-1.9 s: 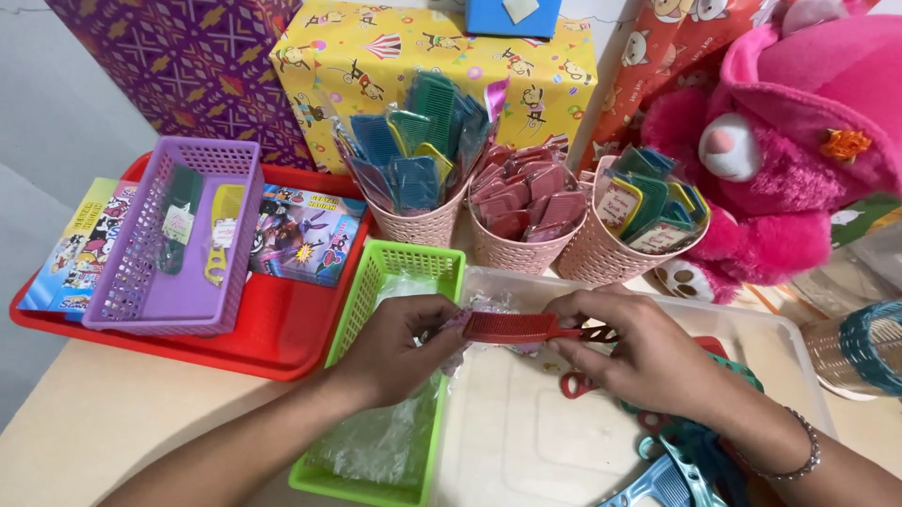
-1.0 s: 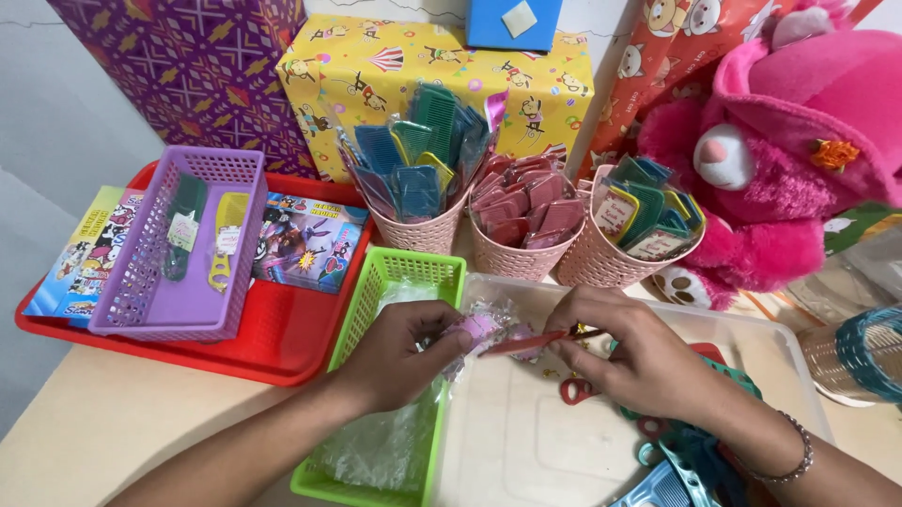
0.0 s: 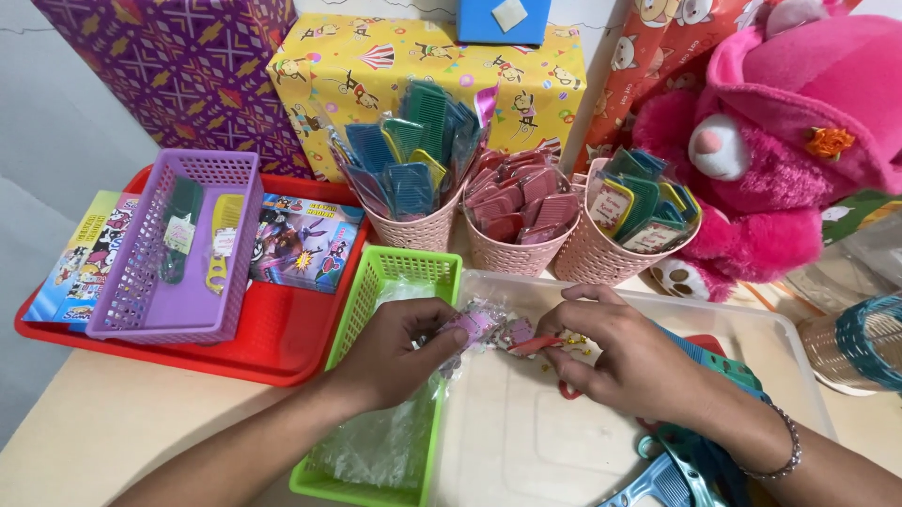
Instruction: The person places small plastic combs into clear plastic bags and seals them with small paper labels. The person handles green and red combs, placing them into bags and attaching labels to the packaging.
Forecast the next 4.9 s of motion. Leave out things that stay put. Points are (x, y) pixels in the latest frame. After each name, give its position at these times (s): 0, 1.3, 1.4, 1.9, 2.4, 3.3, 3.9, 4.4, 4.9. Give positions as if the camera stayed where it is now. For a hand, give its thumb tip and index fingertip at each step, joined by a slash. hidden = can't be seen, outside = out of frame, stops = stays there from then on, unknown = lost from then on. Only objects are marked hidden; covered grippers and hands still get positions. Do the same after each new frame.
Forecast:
right hand: (540, 352)/(532, 344) (541, 367)/(522, 328) (536, 369)/(519, 332) (543, 351)/(528, 341) (542, 357)/(541, 350) (541, 363)/(555, 356) (559, 361)/(563, 350) (554, 360)/(565, 353) (543, 360)/(559, 351)

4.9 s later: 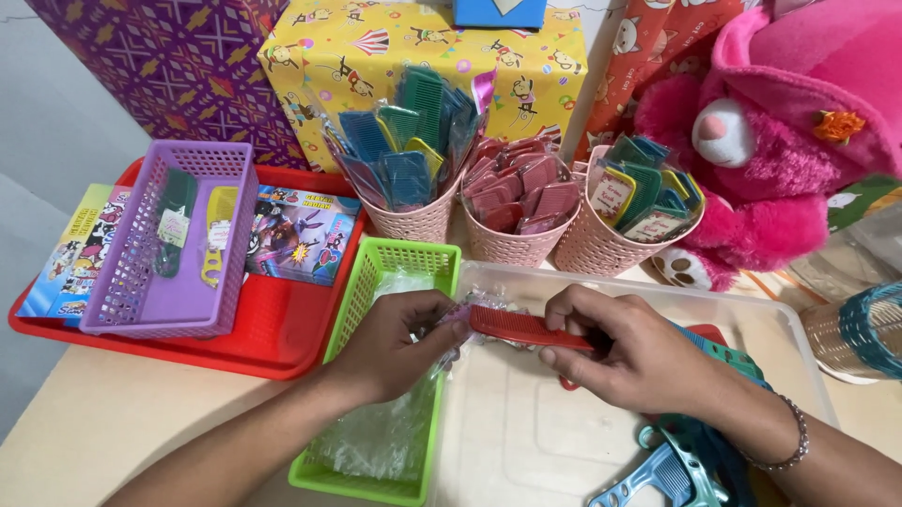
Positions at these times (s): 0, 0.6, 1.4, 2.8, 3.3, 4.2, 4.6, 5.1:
red plastic comb: (540, 332) (537, 330) (538, 346) (551, 355) (538, 343) (551, 349) (556, 346) (543, 346)
right hand: (542, 351)/(559, 341) (542, 335)/(541, 332) (544, 343)/(546, 339) (572, 353)/(551, 330) (549, 346)/(549, 338) (558, 361)/(546, 343) (560, 358)/(551, 344) (548, 349)/(553, 348)

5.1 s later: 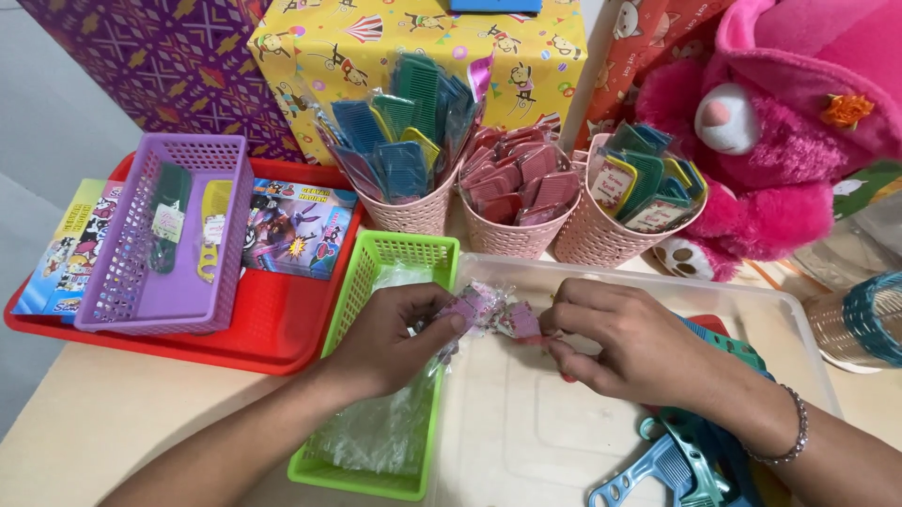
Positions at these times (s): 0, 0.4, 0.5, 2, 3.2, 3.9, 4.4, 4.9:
red plastic comb: (544, 339) (555, 357) (557, 362) (540, 330) (534, 337) stops
right hand: (548, 342)/(553, 342) (568, 365)/(575, 361) (564, 364)/(573, 358) (542, 349)/(565, 327) (535, 355)/(559, 340) (534, 354)/(556, 342) (536, 355)/(557, 341) (542, 355)/(556, 337)

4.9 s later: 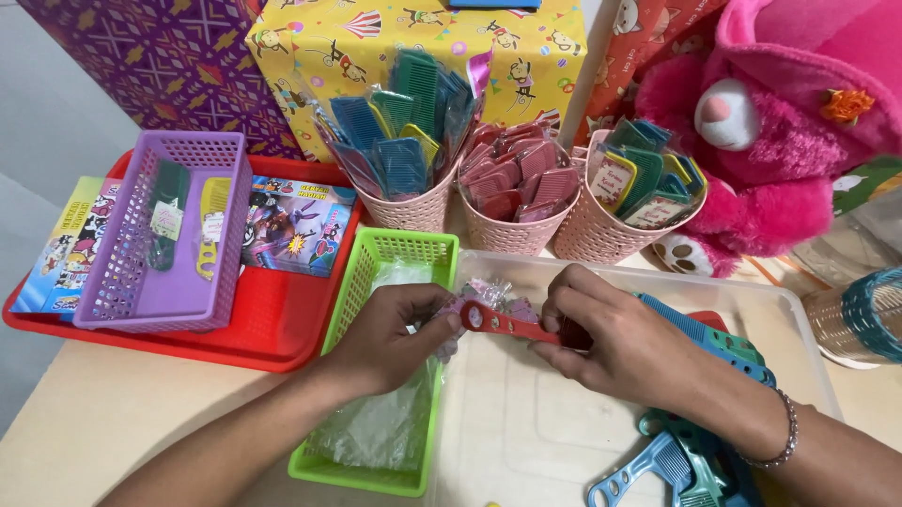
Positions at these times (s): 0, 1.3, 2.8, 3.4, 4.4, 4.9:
red plastic comb: (533, 330) (581, 273) (617, 258) (607, 261) (597, 265) (605, 262)
clear plastic bag with pink label: (450, 321) (461, 311) (470, 324) stops
left hand: (459, 317)/(460, 335) (458, 311)/(462, 322) (466, 331)/(468, 343) (471, 332)/(472, 343) (467, 332)/(471, 345) (467, 323)/(470, 338)
right hand: (542, 352)/(556, 333) (567, 284)/(578, 284) (632, 240)/(626, 236) (620, 247)/(617, 237) (607, 256)/(607, 240) (622, 243)/(616, 237)

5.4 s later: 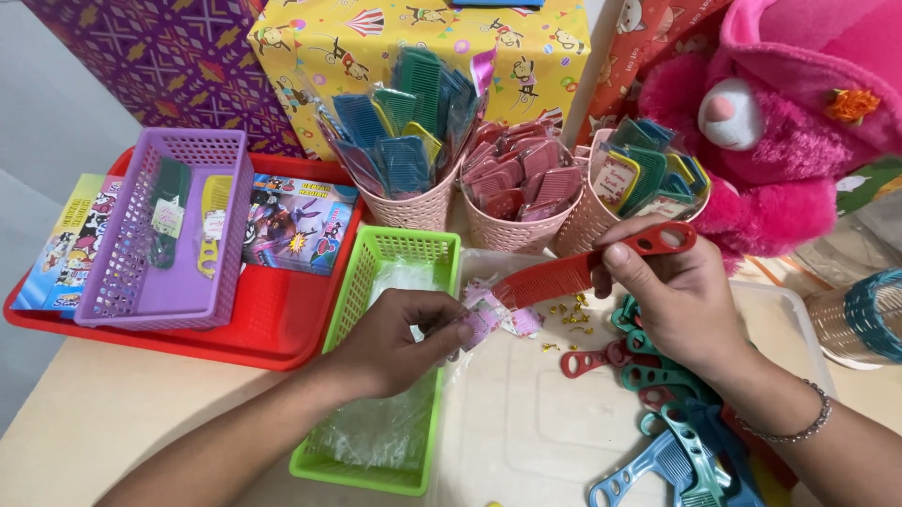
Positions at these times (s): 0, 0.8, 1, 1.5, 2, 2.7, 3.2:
red plastic comb: (592, 266) (602, 258) (604, 258) (598, 263) (592, 265) (587, 273) (563, 270)
right hand: (611, 248)/(598, 250) (643, 233)/(626, 234) (644, 233)/(626, 234) (635, 237)/(621, 240) (629, 238)/(620, 253) (625, 242)/(616, 256) (615, 242)/(607, 254)

